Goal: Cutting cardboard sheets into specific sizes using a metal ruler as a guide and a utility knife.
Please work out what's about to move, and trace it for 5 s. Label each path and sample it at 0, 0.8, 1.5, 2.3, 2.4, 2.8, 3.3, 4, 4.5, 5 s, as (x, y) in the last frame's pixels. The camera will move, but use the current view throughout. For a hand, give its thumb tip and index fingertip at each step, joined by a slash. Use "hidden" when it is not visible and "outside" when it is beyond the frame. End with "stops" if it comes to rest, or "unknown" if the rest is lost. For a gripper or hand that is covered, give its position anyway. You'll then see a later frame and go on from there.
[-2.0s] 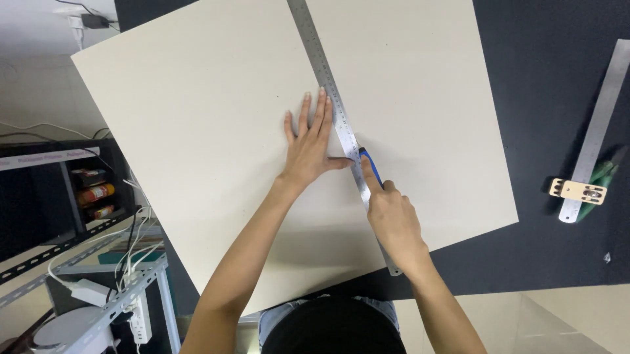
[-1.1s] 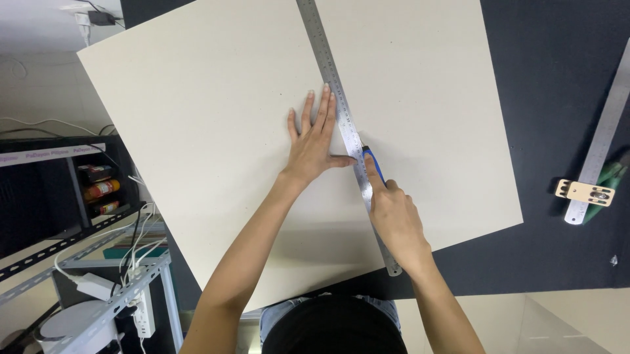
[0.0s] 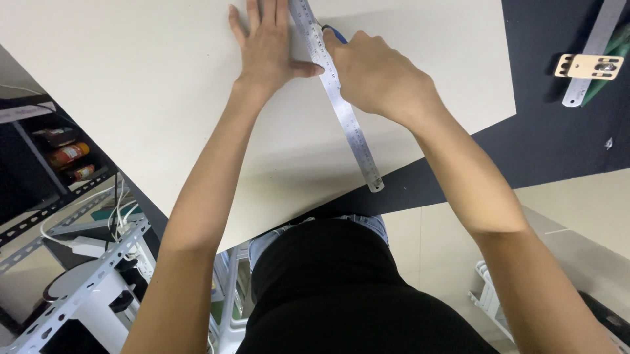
blue utility knife: (338, 36) (335, 40) (330, 46) (335, 43) (334, 44) (334, 45) (334, 47) outside outside outside
long steel ruler: (311, 29) (309, 31) (305, 19) (310, 25) (308, 26) (308, 25) (309, 25) outside outside outside
right hand: (365, 71)/(329, 43) (357, 79)/(325, 34) (350, 86)/(325, 42) (359, 83)/(326, 39) (356, 85)/(326, 41) (356, 84)/(325, 42) (357, 89)/(326, 41) outside outside outside

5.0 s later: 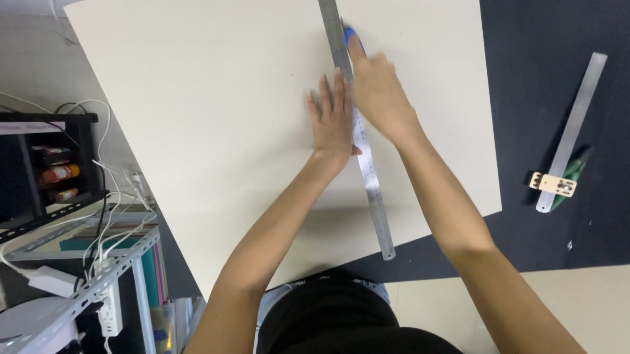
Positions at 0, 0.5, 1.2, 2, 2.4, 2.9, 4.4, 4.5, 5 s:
blue utility knife: (352, 41) (395, 228) (463, 208) (418, 220) (415, 220) (367, 46) (392, 182) (390, 182) (387, 182)
long steel ruler: (352, 103) (358, 120) (358, 124) (363, 130) (360, 132) (351, 104) (355, 116) stops
right hand: (372, 79)/(348, 37) (413, 266)/(400, 228) (457, 236)/(457, 222) (389, 246)/(420, 229) (390, 246)/(418, 228) (371, 78)/(382, 44) (396, 211)/(401, 183) (393, 213)/(398, 184) (394, 215)/(395, 186)

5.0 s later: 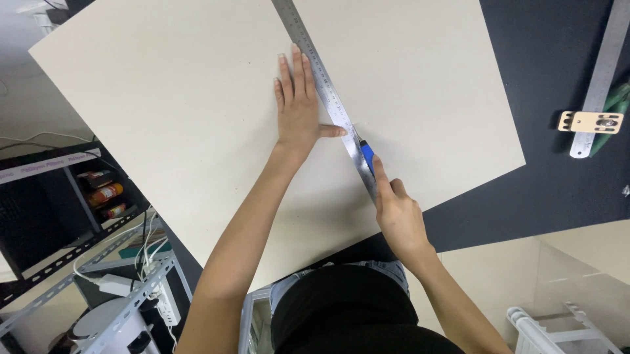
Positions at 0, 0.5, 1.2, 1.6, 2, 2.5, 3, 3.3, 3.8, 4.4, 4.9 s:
blue utility knife: (368, 157) (365, 156) (363, 155) (363, 155) (363, 157) (363, 154) outside outside (348, 131) outside (329, 102)
long steel ruler: (325, 92) (324, 90) (323, 89) (322, 89) (323, 89) (323, 91) (319, 77) (319, 76) (320, 76) (317, 77) (314, 70)
right hand: (381, 191)/(377, 160) (382, 196)/(373, 162) (383, 198)/(372, 165) (382, 199)/(372, 164) (381, 200)/(371, 165) (387, 189)/(374, 160) outside outside (355, 141)/(346, 116) outside (339, 108)/(326, 81)

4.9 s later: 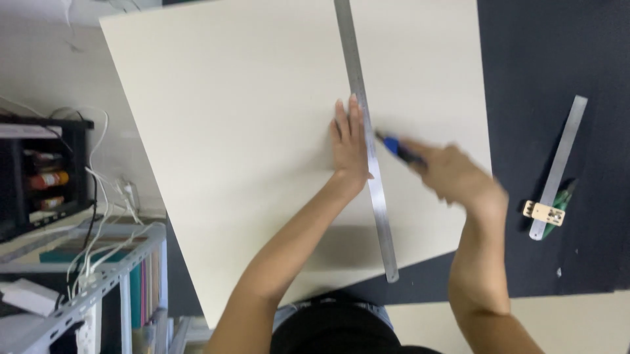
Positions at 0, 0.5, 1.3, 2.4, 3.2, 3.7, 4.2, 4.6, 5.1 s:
blue utility knife: (398, 149) outside (407, 168) (387, 154) (481, 255) (418, 271) (414, 284) stops
long steel ruler: (365, 120) (364, 124) (367, 123) (369, 130) (369, 156) (379, 182) stops
left hand: (369, 180)/(360, 113) (370, 182)/(362, 112) (368, 179)/(359, 113) (370, 178)/(363, 109) (366, 177)/(362, 127) (382, 203)/(371, 146) (379, 207)/(367, 148) stops
right hand: (410, 157)/(397, 133) (373, 36)/outside (416, 175)/(405, 153) (395, 185)/(393, 152) (475, 266)/(467, 253) (417, 295)/(427, 272) (415, 310)/(422, 286) (421, 315)/(420, 284) (426, 319)/(420, 283)

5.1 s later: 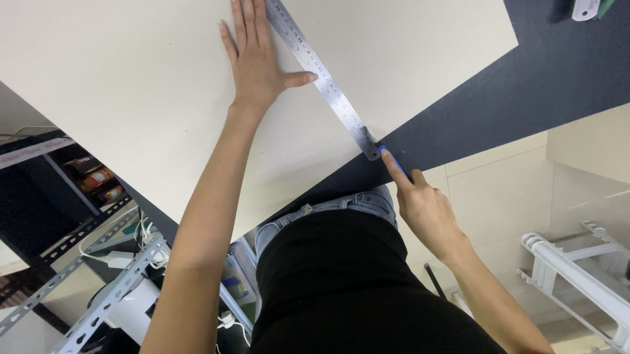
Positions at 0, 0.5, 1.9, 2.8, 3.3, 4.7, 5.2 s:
blue utility knife: (382, 150) (371, 127) (371, 131) (306, 55) (386, 167) (326, 71) (288, 57)
long steel ruler: (300, 47) (300, 49) (294, 45) (290, 36) (297, 43) stops
right hand: (405, 189)/(387, 152) (386, 160)/(378, 127) (393, 156)/(372, 122) (344, 95)/(308, 50) (408, 198)/(390, 163) (346, 101)/(322, 56) (321, 89)/(290, 47)

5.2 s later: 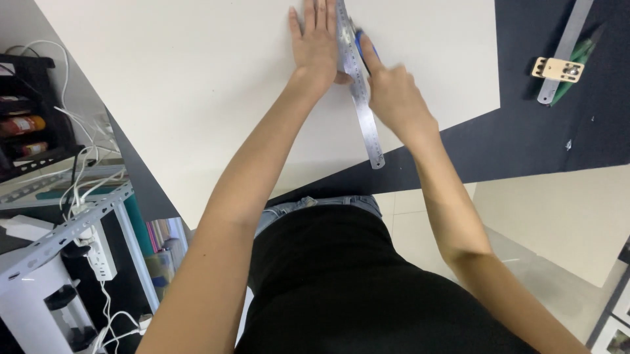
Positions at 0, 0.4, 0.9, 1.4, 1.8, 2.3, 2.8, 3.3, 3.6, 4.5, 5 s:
blue utility knife: (360, 46) (398, 178) (531, 28) (595, 62) (472, 89) (361, 128) (294, 168) (299, 160) (304, 158) (299, 159) (303, 155)
long steel ruler: (348, 44) (348, 47) (313, 48) (193, 79) (187, 84) (189, 60) (204, 85) (211, 88) (210, 87) (213, 86) (253, 64)
large cardboard sheet: (287, 54) (287, 54) (287, 54) (227, 50) (226, 46) (224, 43) (243, 77) stops
narrow cardboard piece: hidden hidden (418, 14) (472, 19) (477, 73) stops
left hand: (351, 85)/outside (351, 85)/(331, 3) (326, 104)/(295, 17) (239, 136)/(174, 66) (234, 125)/(162, 66) (217, 109)/(167, 27) (219, 115)/(170, 28) (218, 112)/(175, 33) (218, 113)/(175, 34) (221, 109)/(180, 31) (261, 93)/(219, 1)
right hand: (380, 82)/(365, 39) (414, 210)/(399, 175) (487, 49)/(509, 60) (536, 75)/(557, 75) (449, 107)/(455, 109) (348, 146)/(357, 153) (299, 188)/(297, 161) (308, 185)/(303, 156) (312, 186)/(308, 156) (313, 192)/(300, 153) (318, 193)/(300, 146)

